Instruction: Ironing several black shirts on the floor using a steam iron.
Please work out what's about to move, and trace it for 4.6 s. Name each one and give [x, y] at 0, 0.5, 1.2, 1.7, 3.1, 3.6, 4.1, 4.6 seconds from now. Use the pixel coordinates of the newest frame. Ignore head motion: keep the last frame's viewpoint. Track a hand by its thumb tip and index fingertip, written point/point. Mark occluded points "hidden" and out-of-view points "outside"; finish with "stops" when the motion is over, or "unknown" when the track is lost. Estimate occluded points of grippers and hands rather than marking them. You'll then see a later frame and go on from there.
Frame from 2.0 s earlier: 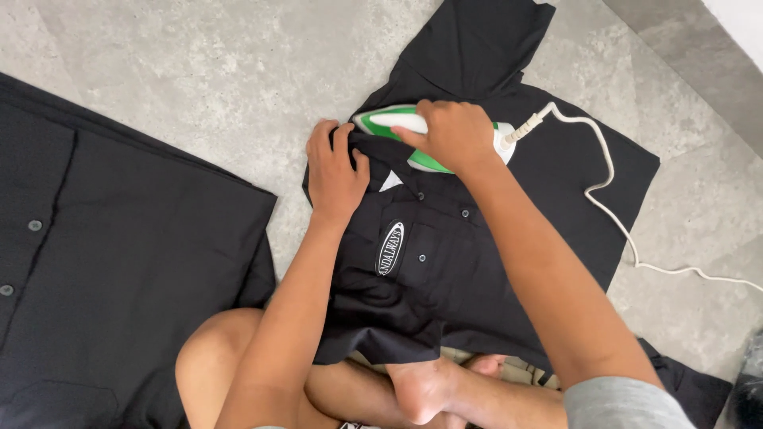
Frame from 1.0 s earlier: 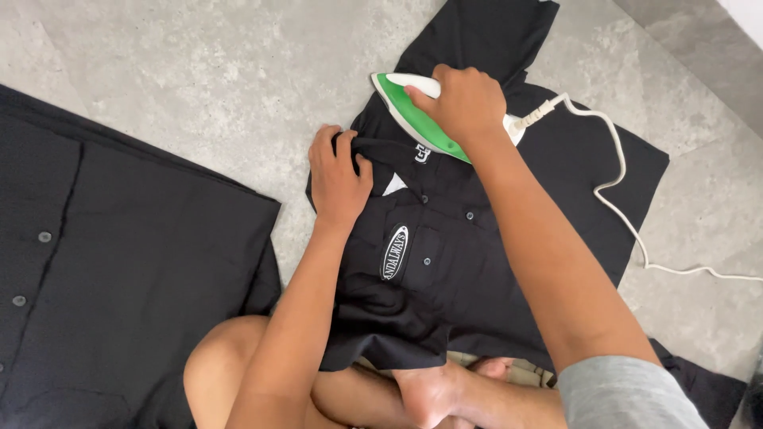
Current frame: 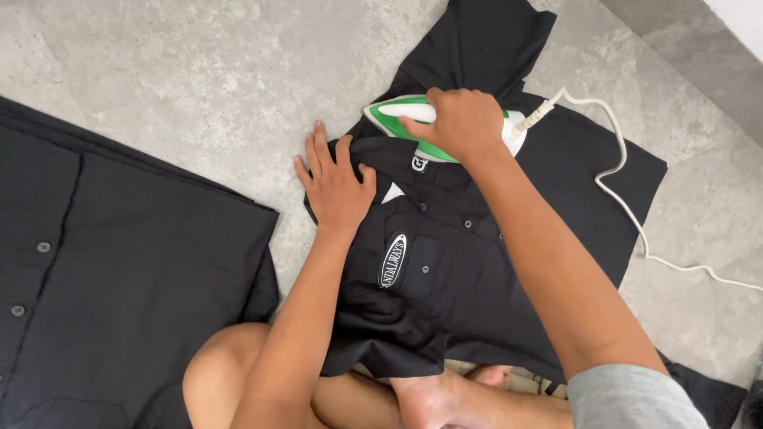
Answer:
green and white steam iron: [441, 127] [441, 129] [439, 118] [443, 110] [409, 157] stops
left hand: [358, 164]/[348, 137] [358, 164]/[348, 138] [360, 164]/[348, 136] [362, 164]/[346, 133] [347, 191]/[326, 156] [336, 191]/[320, 158] [329, 188]/[318, 156] [322, 188]/[317, 156]
right hand: [406, 126]/[439, 112] [404, 140]/[434, 124] [404, 94]/[442, 100] [407, 85]/[442, 87] [374, 145]/[407, 133] [376, 149]/[408, 136] [375, 147]/[407, 134] [374, 142]/[408, 131]

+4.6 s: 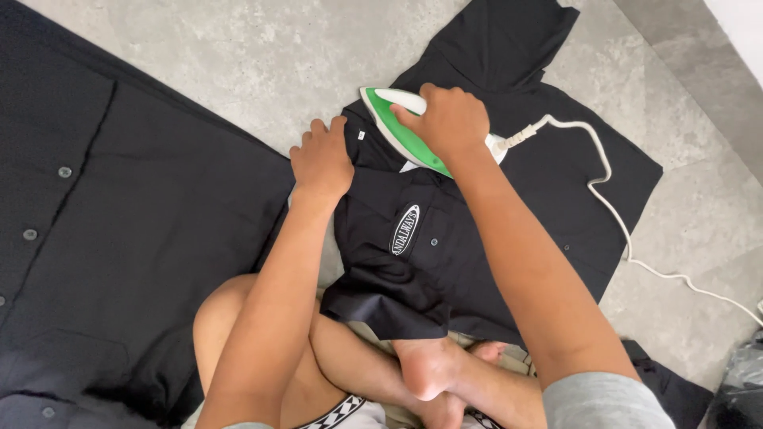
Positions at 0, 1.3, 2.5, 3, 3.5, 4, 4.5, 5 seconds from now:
green and white steam iron: [427, 131] [427, 133] [437, 166] [434, 167] stops
left hand: [340, 156]/[339, 125] [349, 149]/[334, 127] [335, 141]/[337, 146] [344, 143]/[335, 146] [341, 143]/[334, 140] [341, 144]/[333, 142] [338, 142]/[331, 139] [337, 144]/[328, 135]
right hand: [396, 115]/[428, 110] [396, 116]/[428, 111] [406, 174]/[426, 157] [404, 162]/[430, 150] [403, 173]/[425, 156] [399, 176]/[421, 158] stops

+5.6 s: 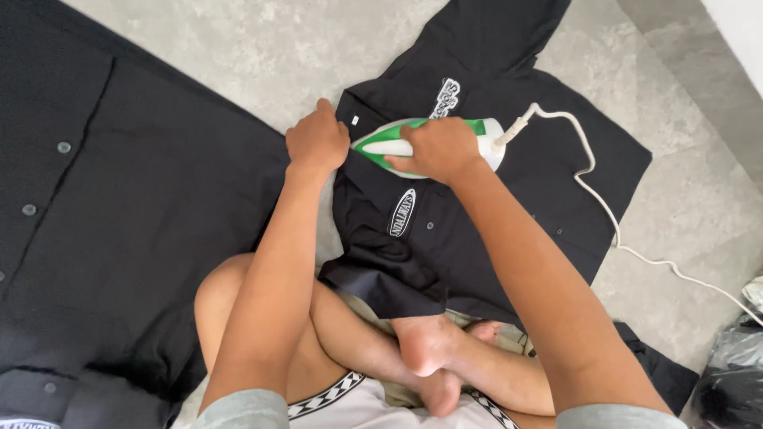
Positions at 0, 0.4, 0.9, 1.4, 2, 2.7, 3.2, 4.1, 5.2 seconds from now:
green and white steam iron: [429, 147] [422, 149] [431, 150] [430, 149] [415, 138] [394, 134] [397, 138] [401, 138] [406, 136]
left hand: [335, 125]/[326, 119] [337, 124]/[330, 121] [338, 123]/[331, 120] [337, 123]/[330, 119] [323, 130]/[321, 128] [321, 146]/[327, 152] [323, 159]/[330, 165] [318, 159]/[326, 164] [329, 153]/[325, 166]
right hand: [391, 158]/[410, 140] [393, 128]/[424, 126] [396, 161]/[417, 141] [391, 156]/[413, 137] [395, 119]/[424, 115] [352, 135]/[378, 118] [358, 143]/[381, 122] [361, 135]/[390, 121] [368, 138]/[397, 120]

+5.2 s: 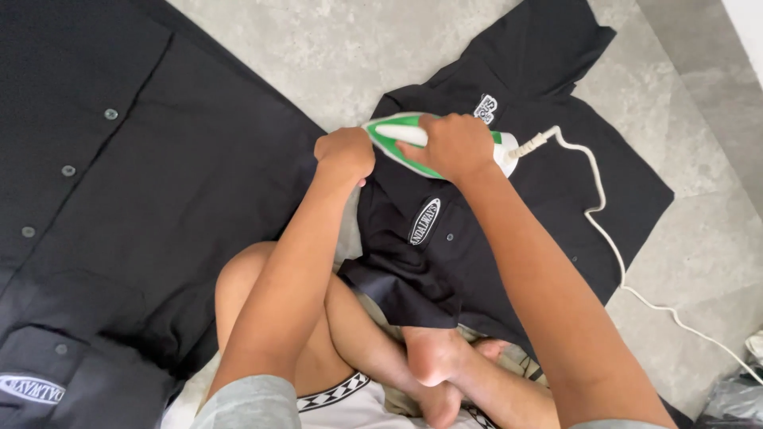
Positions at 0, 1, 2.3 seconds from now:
green and white steam iron: [439, 145] [509, 164] [684, 401]
left hand: [360, 154]/[354, 166] [361, 150]/[355, 171] [613, 401]/[626, 386]
right hand: [402, 143]/[431, 128] [506, 151]/[530, 165] [687, 410]/[672, 406]

